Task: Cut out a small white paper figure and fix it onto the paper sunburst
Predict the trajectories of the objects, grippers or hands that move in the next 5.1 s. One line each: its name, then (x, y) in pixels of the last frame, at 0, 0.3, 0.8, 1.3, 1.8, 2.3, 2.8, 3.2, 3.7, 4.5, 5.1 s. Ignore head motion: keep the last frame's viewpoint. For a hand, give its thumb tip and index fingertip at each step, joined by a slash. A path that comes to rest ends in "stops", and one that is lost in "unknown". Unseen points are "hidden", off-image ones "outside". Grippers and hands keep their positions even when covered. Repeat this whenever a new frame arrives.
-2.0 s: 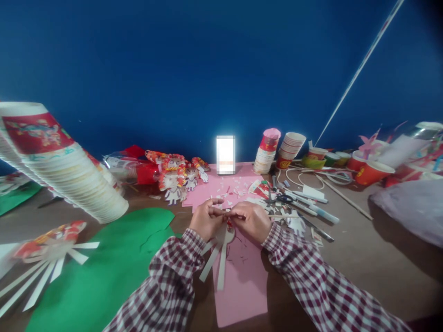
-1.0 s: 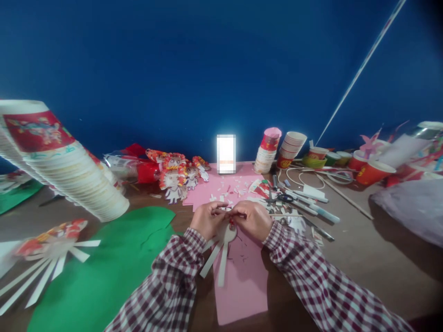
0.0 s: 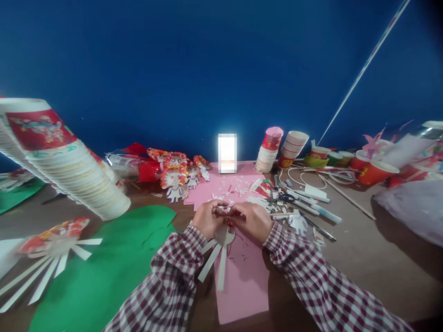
thin wooden stick: (233, 214) (233, 214) (234, 215) (233, 215) (232, 218) (231, 218) (231, 220) (231, 220) (229, 220) (231, 222) (231, 224)
left hand: (228, 218)/(229, 205) (229, 219)/(228, 206) (228, 219)/(227, 207) (229, 217)/(232, 208) (228, 217)/(225, 220) (228, 219)/(229, 220) (224, 222)/(226, 223) (226, 222)/(226, 223) (223, 222)/(228, 223) (225, 225)/(227, 224) (220, 225)/(224, 227)
right hand: (231, 217)/(231, 217) (232, 218)/(229, 217) (234, 219)/(227, 220) (235, 218)/(228, 219) (233, 219)/(229, 220) (236, 218)/(232, 219) (232, 222)/(228, 223) (233, 222)/(226, 223) (234, 222)/(227, 225) stops

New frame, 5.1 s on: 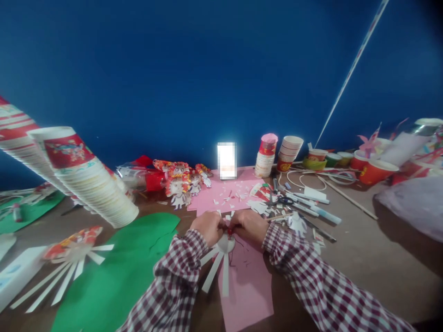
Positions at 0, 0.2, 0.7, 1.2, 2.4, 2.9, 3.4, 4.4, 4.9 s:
white paper sunburst cut from a cup: (226, 243) (227, 246) (227, 245) (227, 245) (227, 247) (236, 241) (237, 252) (228, 256) (228, 250)
thin wooden stick: (232, 228) (232, 229) (231, 227) (230, 225) (229, 214) (232, 209) stops
left hand: (221, 229)/(225, 231) (220, 231)/(223, 233) (222, 230)/(228, 232) (223, 229)/(229, 231) (216, 219)/(215, 212) (219, 211)/(219, 202) (225, 217)/(225, 206) (224, 215)/(221, 211) (230, 217)/(229, 213)
right hand: (234, 228)/(228, 231) (235, 229)/(228, 233) (235, 229)/(229, 232) (234, 228)/(229, 233) (237, 214)/(234, 216) (236, 211)/(234, 206) (236, 212)/(231, 209) (236, 218)/(237, 219) (234, 213)/(232, 211)

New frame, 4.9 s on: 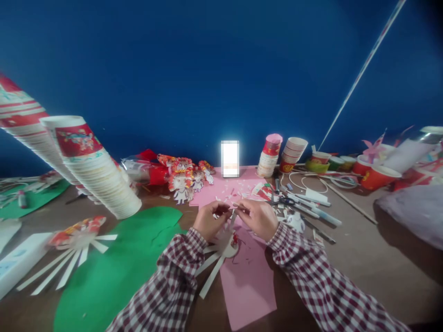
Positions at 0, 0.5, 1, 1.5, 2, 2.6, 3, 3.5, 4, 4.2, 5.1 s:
left hand: (232, 213)/(231, 210) (230, 212)/(228, 210) (229, 211)/(227, 208) (231, 212)/(231, 212) (231, 211)/(231, 213) (231, 211)/(230, 214) (231, 214)/(231, 214) (231, 216)/(232, 215) (233, 216)/(232, 216) stops

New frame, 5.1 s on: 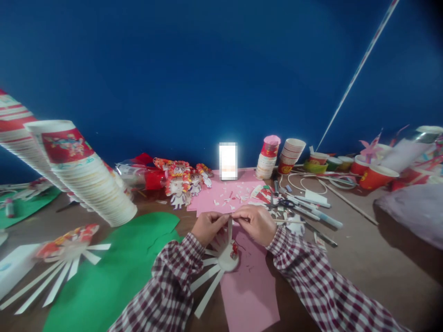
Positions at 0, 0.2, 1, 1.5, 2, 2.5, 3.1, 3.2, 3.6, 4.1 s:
left hand: (229, 216)/(230, 223) (229, 216)/(229, 222) (231, 218)/(233, 220) (231, 220)/(233, 219) (228, 215)/(229, 218) (227, 216)/(229, 218) (229, 218)/(229, 216) (229, 219)/(228, 214) (228, 221)/(230, 220) (227, 214)/(224, 228)

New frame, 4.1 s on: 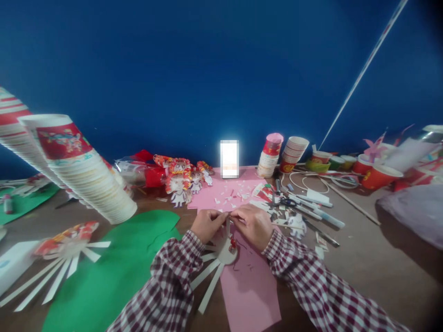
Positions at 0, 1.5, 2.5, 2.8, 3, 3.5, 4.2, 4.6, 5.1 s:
white paper sunburst cut from a cup: (227, 251) (227, 249) (228, 244) (227, 243) stops
left hand: (229, 213)/(225, 226) (231, 217)/(225, 208) (230, 214)/(223, 206) (231, 216)/(222, 206) (232, 216)/(222, 207) (231, 220)/(229, 207) (230, 215)/(230, 224) (230, 215)/(229, 223) (231, 217)/(231, 219)

